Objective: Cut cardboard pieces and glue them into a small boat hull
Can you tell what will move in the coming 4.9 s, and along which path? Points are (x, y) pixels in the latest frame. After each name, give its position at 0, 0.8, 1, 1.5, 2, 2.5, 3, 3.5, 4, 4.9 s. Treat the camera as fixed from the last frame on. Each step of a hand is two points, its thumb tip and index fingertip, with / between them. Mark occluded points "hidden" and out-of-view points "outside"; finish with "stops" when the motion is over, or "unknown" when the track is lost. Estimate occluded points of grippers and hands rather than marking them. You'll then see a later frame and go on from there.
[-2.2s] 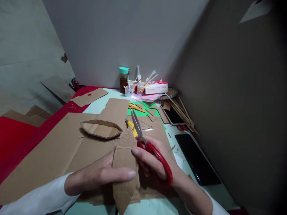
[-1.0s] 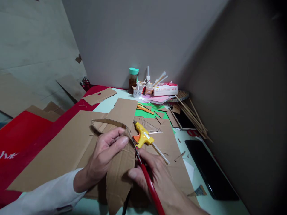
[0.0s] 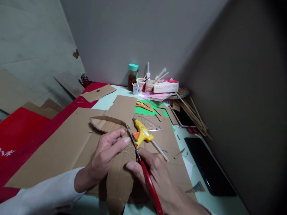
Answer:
leaf-shaped flat cardboard piece: (120, 173) (122, 176) (123, 177) (117, 177) (122, 142) (109, 125) (108, 124) (109, 125) (111, 127) (96, 109)
red-handled scissors: (141, 162) (141, 160) (141, 158) (154, 148) (173, 138) (156, 143) (150, 153) (148, 153) (148, 154) (184, 166)
left hand: (131, 137)/(127, 147) (133, 139)/(129, 149) (135, 143)/(133, 150) (136, 145)/(135, 150) (135, 138)/(137, 143) (130, 128)/(125, 134) (130, 128)/(132, 131) (132, 131)/(135, 135) (134, 132)/(134, 139) (107, 108)/(109, 116)
right hand: (125, 162)/(137, 170) (126, 159)/(133, 167) (125, 160)/(131, 160) (140, 146)/(145, 159) (159, 131)/(161, 142) (141, 148)/(145, 144) (131, 157)/(139, 152) (132, 156)/(137, 156) (135, 152)/(144, 163) (184, 176)/(181, 160)

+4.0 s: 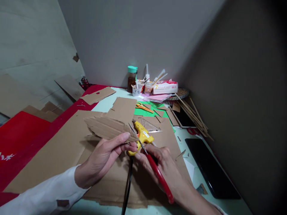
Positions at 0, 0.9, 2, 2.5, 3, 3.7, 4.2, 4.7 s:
leaf-shaped flat cardboard piece: (110, 130) (95, 111) (112, 123) (109, 127) (108, 129) (117, 128) (112, 129) (113, 139)
red-handled scissors: (148, 156) (185, 168) hidden (170, 137) stops
cardboard boat hull: (100, 135) (100, 135) (100, 135) (91, 131) (92, 135) (103, 131) (98, 131) (98, 141)
left hand: (133, 134)/(133, 141) (106, 110)/(108, 119) (91, 112)/(90, 113) (99, 114)/(102, 119) (103, 119)/(105, 119) (117, 124)/(121, 117) (117, 127)/(117, 114) (115, 131)/(114, 115)
right hand: (134, 155)/(144, 166) (186, 179)/(182, 162) (116, 118)/(112, 117) (114, 121)/(109, 121) (113, 126)/(110, 120) (121, 133)/(121, 114) (119, 138)/(117, 118) (120, 139)/(118, 119)

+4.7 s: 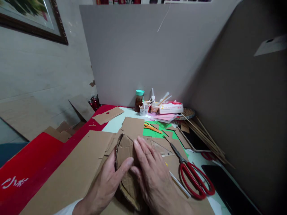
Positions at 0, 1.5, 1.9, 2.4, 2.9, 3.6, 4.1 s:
leaf-shaped flat cardboard piece: (128, 164) (139, 186) (141, 189) (142, 172) (146, 162) (144, 162) (135, 163)
cardboard boat hull: (128, 171) (135, 190) (137, 191) (139, 175) (143, 163) (141, 164) (133, 164)
left hand: (130, 156)/(127, 138) (145, 171)/(145, 162) (147, 172)/(145, 168) (147, 179)/(142, 170) (154, 184)/(145, 169) (147, 179)/(143, 178) (130, 154)/(141, 155)
right hand: (135, 165)/(133, 143) (138, 160)/(137, 162) (140, 155)/(138, 158) (146, 149)/(143, 146) (150, 146)/(151, 146) (145, 149)/(145, 145) (146, 149)/(147, 137)

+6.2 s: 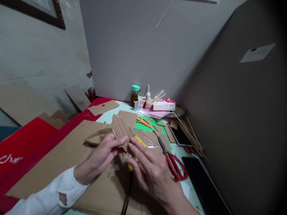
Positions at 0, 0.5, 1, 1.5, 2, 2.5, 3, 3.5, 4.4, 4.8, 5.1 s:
leaf-shaped flat cardboard piece: (123, 133) (121, 136) (118, 134) (120, 137) (122, 139) (123, 141) (125, 146) (123, 148) (126, 153) (128, 157) (127, 156)
red-handled scissors: (167, 154) (166, 154) (156, 160) (141, 162) (143, 162) (145, 164) (146, 167) (147, 171) stops
left hand: (130, 137)/(128, 138) (126, 139)/(121, 139) (125, 136)/(123, 136) (128, 141)/(126, 140) (129, 145)/(127, 142) (131, 145)/(129, 143) (136, 152)/(131, 157) (130, 146)/(128, 150) (133, 150)/(130, 152) (136, 154)/(135, 155) (135, 154)/(134, 156)
right hand: (134, 157)/(131, 145) (173, 168)/(169, 160) (153, 177)/(152, 155) (136, 178)/(135, 165) (140, 169)/(139, 169) (146, 167)/(140, 174) (135, 174)/(143, 177) (135, 170)/(146, 182) (131, 178)/(145, 186) (131, 177)/(145, 184) (131, 177)/(142, 184)

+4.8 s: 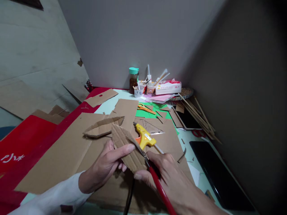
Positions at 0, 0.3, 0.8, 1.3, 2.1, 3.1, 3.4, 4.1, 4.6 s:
leaf-shaped flat cardboard piece: (128, 148) (127, 147) (128, 151) (129, 154) (131, 159) (124, 178) (120, 187) (125, 171) (125, 166)
red-handled scissors: (149, 164) (147, 163) (149, 165) (148, 166) (148, 168) hidden hidden hidden (146, 187)
left hand: (136, 145)/(136, 145) (135, 145)/(135, 146) (138, 148)/(135, 153) (131, 141)/(131, 147) (136, 147)/(133, 159) (132, 149)/(133, 146) (134, 158)/(138, 150) (130, 148)/(127, 139) (129, 145)/(131, 131)
right hand: (133, 170)/(148, 175) (132, 169)/(146, 175) (135, 164)/(147, 168) (128, 177)/(144, 166) (132, 173)/(142, 170) unknown

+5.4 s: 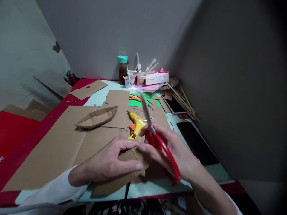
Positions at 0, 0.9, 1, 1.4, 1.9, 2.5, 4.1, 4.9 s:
leaf-shaped flat cardboard piece: (126, 170) (109, 121) (110, 122) (116, 126) (116, 128) (115, 126) (122, 132) (126, 136)
red-handled scissors: (152, 133) (144, 129) (141, 135) (143, 139) (142, 141) (143, 144) (146, 143) (146, 144)
left hand: (145, 165)/(151, 162) (122, 119)/(124, 117) (123, 120)/(124, 115) (127, 126)/(127, 112) (130, 126)/(133, 119) (129, 126)/(131, 118) (129, 124)/(127, 122) (134, 129)/(133, 120)
right hand: (138, 148)/(142, 139) (136, 139)/(139, 131) (135, 145)/(137, 136) (134, 152)/(137, 145) (136, 150)/(144, 153) (133, 164)/(141, 151) (130, 157)/(149, 155) (131, 161)/(143, 155)

